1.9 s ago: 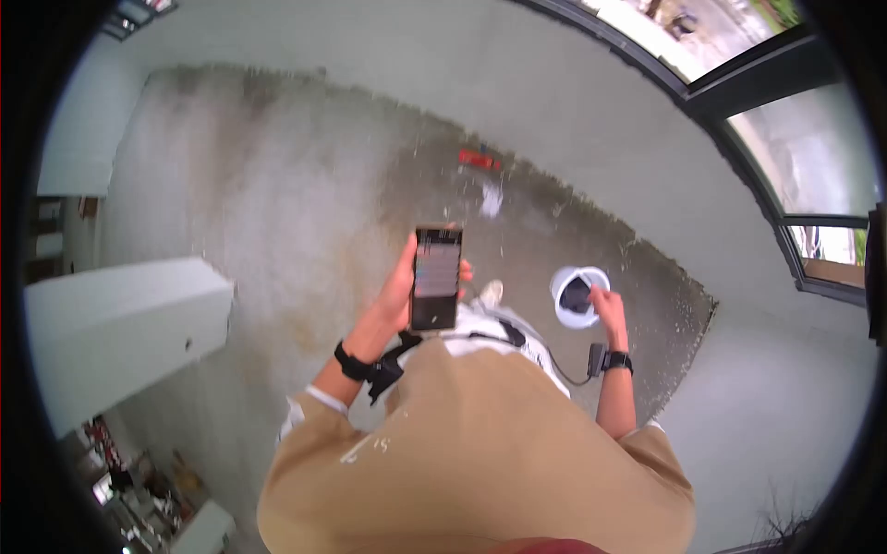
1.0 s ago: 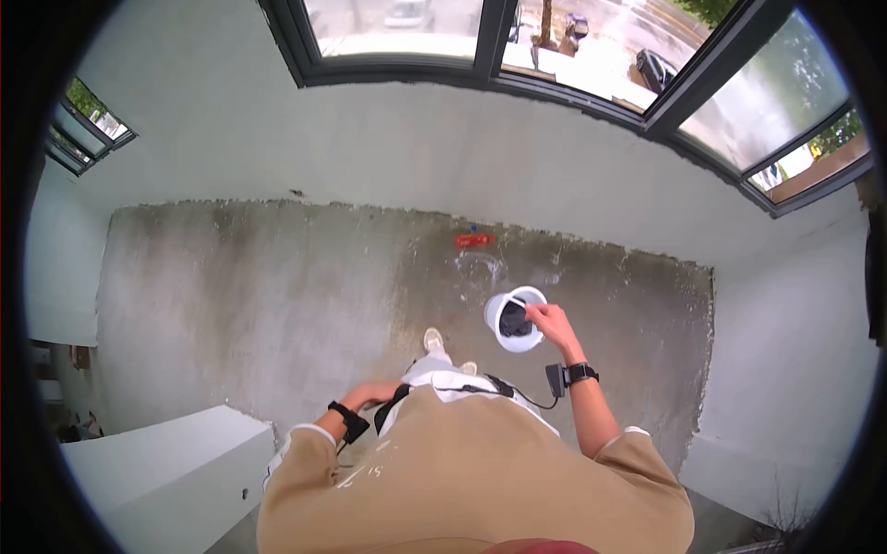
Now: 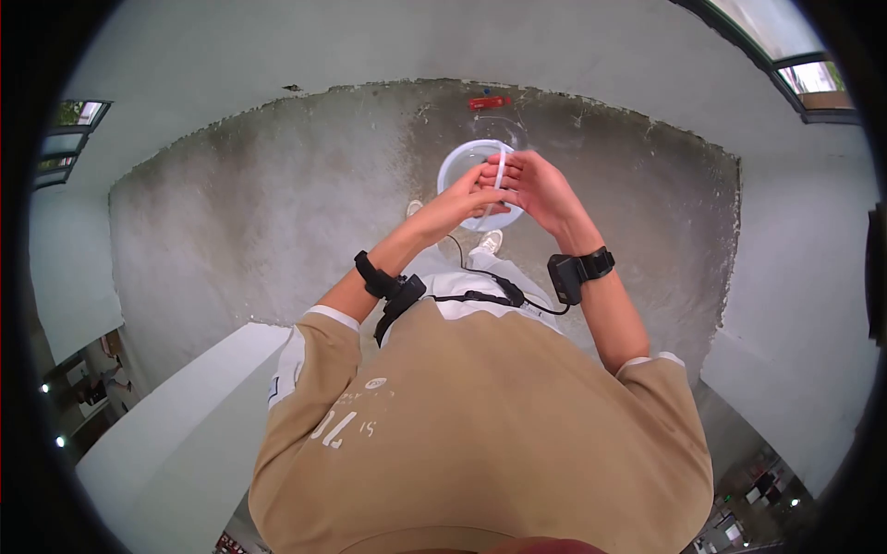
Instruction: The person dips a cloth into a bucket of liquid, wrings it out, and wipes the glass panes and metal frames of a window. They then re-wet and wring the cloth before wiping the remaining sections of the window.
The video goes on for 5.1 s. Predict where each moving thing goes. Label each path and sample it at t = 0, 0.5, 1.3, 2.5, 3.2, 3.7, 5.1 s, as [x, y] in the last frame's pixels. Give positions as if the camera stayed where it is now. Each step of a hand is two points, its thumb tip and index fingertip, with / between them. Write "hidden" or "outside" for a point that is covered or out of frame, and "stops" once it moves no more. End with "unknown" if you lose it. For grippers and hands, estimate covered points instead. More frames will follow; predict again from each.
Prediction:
white plastic bucket: [480, 186] [350, 155] [333, 148] [338, 146] [349, 150] [350, 154] [341, 142]
dark gray cloth: [463, 190] [378, 189] [372, 170] [372, 151] [407, 155] [380, 179] [406, 135]
left hand: [501, 192]/[501, 173] [350, 125]/[373, 144] [319, 104]/[357, 130] [322, 110]/[359, 129] [331, 118]/[372, 138] [333, 112]/[378, 133] [331, 106]/[372, 121]
right hand: [516, 151]/[491, 160] [376, 177]/[378, 165] [364, 146]/[358, 142] [361, 151]/[357, 131] [368, 166]/[366, 159] [360, 172]/[358, 163] [447, 104]/[421, 113]

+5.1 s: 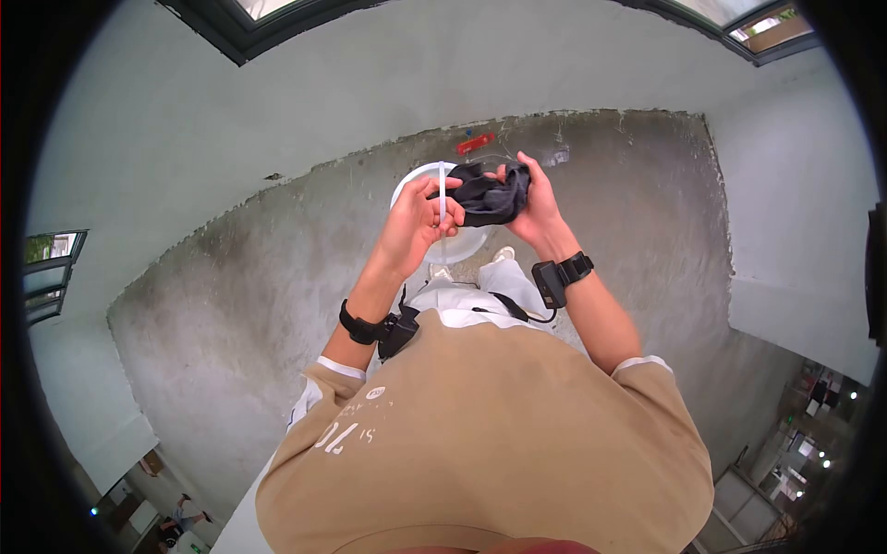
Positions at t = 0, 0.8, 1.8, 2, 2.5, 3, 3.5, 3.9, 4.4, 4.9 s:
white plastic bucket: [439, 213] [510, 86] [483, 6] [456, 8] [442, 10] [457, 7] [468, 7] [468, 10] [468, 9] [460, 10]
dark gray cloth: [486, 194] [531, 73] outside outside outside outside outside outside outside outside
left hand: [425, 176]/[461, 186] [523, 79]/[511, 74] [484, 1]/[484, 3] outside/[468, 4] [435, 3]/[440, 7] outside/[455, 3] outside/[464, 3] outside/[466, 4] outside/[464, 3] outside/[455, 4]
right hand: [519, 157]/[497, 170] [542, 55]/[528, 57] outside outside outside outside outside outside outside outside

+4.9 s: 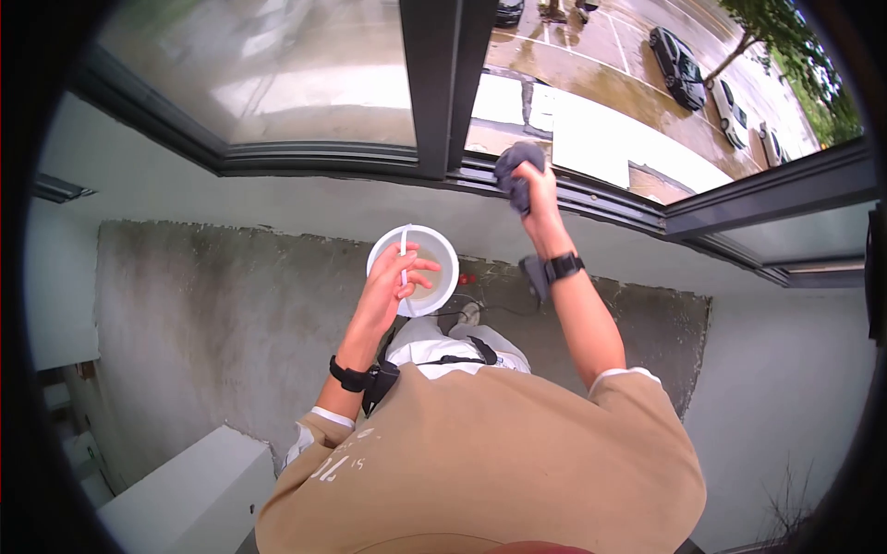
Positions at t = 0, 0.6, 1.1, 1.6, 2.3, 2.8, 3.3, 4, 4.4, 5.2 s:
white plastic bucket: [413, 270] [337, 257] [300, 259] [324, 265] [359, 261] [326, 260] [322, 265] [334, 258] [337, 253] [200, 233]
dark gray cloth: [517, 172] [353, 245] [314, 240] [332, 240] [365, 237] [345, 238] [342, 238] [348, 236] [337, 233] [224, 212]
dark-framed sliding window pane: [284, 69] [284, 69] [284, 35] outside outside outside outside [650, 50] [567, 81] [567, 81]
left hand: [409, 252]/[417, 248] [344, 241]/[347, 226] [304, 234]/[307, 223] [322, 236]/[326, 225] [350, 228]/[354, 217] [337, 231]/[342, 220] [334, 231]/[337, 221] [340, 228]/[342, 224] [325, 229]/[329, 221] [201, 209]/[215, 215]
right hand: [515, 171]/[514, 157] [374, 198]/[371, 190] [454, 151]/[440, 139] [522, 166]/[509, 156] [601, 185]/[620, 178] [630, 187]/[647, 183] [657, 191]/[669, 190] [669, 194]/[683, 194] [441, 225]/[444, 216] [238, 203]/[238, 189]

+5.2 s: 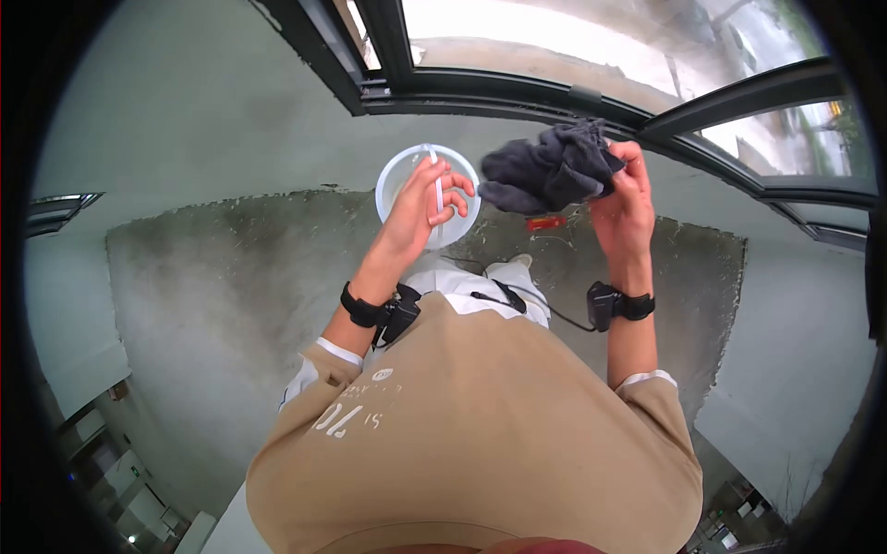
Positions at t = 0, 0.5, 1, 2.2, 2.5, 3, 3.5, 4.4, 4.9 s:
white plastic bucket: [428, 197] [448, 203] [422, 180] [425, 169] [430, 152] [462, 162] [474, 162] [445, 178] [376, 189]
dark gray cloth: [550, 170] [483, 170] [508, 173] [481, 175] [504, 177] [515, 177] [568, 194] [755, 132] hidden
left hand: [436, 159]/[453, 169] [484, 187]/[480, 168] [429, 145]/[444, 135] [390, 117]/[418, 119] [397, 119]/[426, 120] [477, 144]/[503, 144] [471, 140]/[486, 136] [443, 143]/[462, 143] [366, 159]/[387, 158]
right hand: [616, 167]/[612, 149] [506, 174]/[525, 173] [622, 158]/[612, 156] [539, 244]/[527, 223] [587, 195]/[561, 181] [546, 155]/[497, 146] [623, 206]/[586, 169] [656, 146]/[721, 118] unknown

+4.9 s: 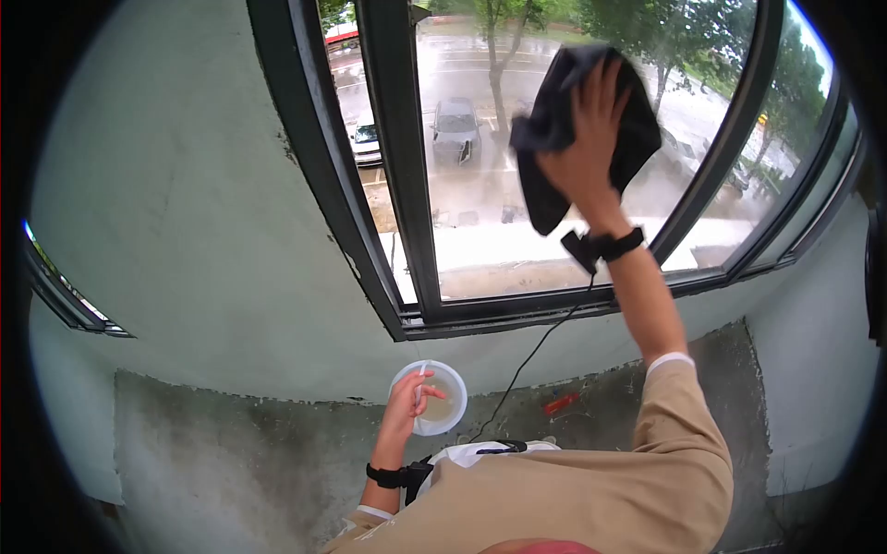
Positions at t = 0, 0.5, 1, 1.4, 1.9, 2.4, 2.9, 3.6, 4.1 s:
white plastic bucket: [428, 397] [409, 395] [398, 405] [400, 400] [425, 397] [456, 393] [479, 388] [465, 393] [452, 404]
dark gray cloth: [582, 132] [487, 201] [566, 33] [499, 34] [573, 131] [681, 224] [678, 249] [581, 258] [501, 266]
dark-framed sliding window pane: [769, 145] [769, 145] [769, 145] [769, 145] [769, 145] [769, 145] [777, 165] [675, 162] [624, 159]
dark-framed sliding window pane: [575, 132] [575, 132] [592, 102] [589, 89] [596, 121] [596, 121] [596, 121] [596, 121] hidden
left hand: [419, 375]/[433, 374] [391, 375]/[405, 373] [384, 381]/[396, 379] [388, 379]/[399, 379] [410, 375]/[420, 374] [438, 370]/[445, 370] [463, 366]/[469, 367] [453, 377]/[462, 374] [441, 385]/[452, 382]
right hand: [524, 120]/[567, 61] [463, 222]/[437, 185] [541, 7]/outside [450, 44]/outside [538, 146]/[560, 95] [664, 217]/[698, 206] [674, 244]/[682, 228] [564, 270]/[572, 241] [489, 277]/[484, 243]

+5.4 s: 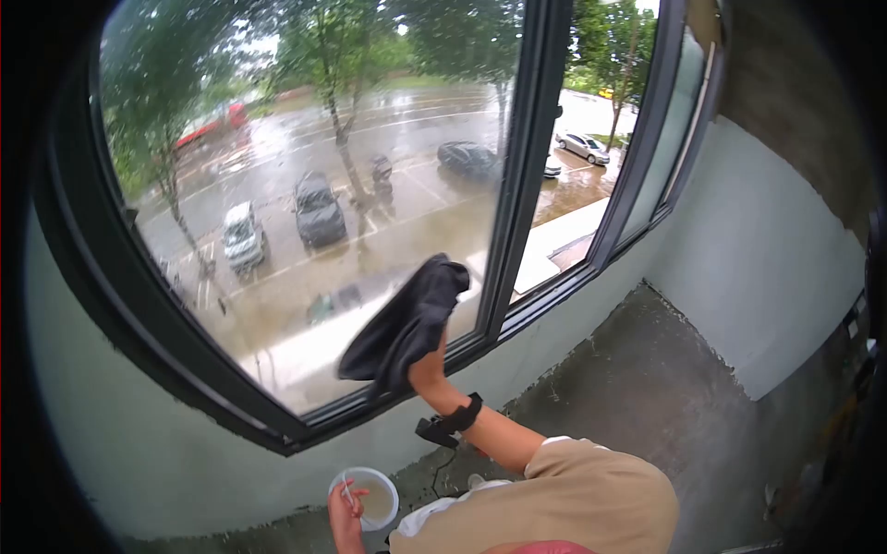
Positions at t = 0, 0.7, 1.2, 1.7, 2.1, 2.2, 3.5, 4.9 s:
white plastic bucket: [364, 499] [379, 477] [418, 465] [519, 415] [520, 413] [519, 413] [431, 450] [404, 429]
dark gray cloth: [407, 325] [509, 280] [538, 248] [533, 254] [530, 253] [529, 254] [520, 265] [567, 247]
dark-framed sliding window pane: [326, 180] [326, 180] [326, 180] [326, 180] [326, 180] [326, 180] [410, 211] [459, 217]
left hand: [338, 483]/[349, 479] [364, 473]/[365, 463] [401, 450]/[406, 446] [488, 424]/[489, 415] [503, 422]/[498, 416] [501, 421]/[496, 415] [404, 442]/[409, 438] [396, 391]/[378, 384]
right hand: [383, 321]/[385, 287] [536, 259]/[521, 251] [519, 228]/[497, 229] [527, 248]/[492, 232] [523, 248]/[491, 232] [523, 249]/[494, 232] [515, 250]/[540, 216] [569, 222]/[573, 216]

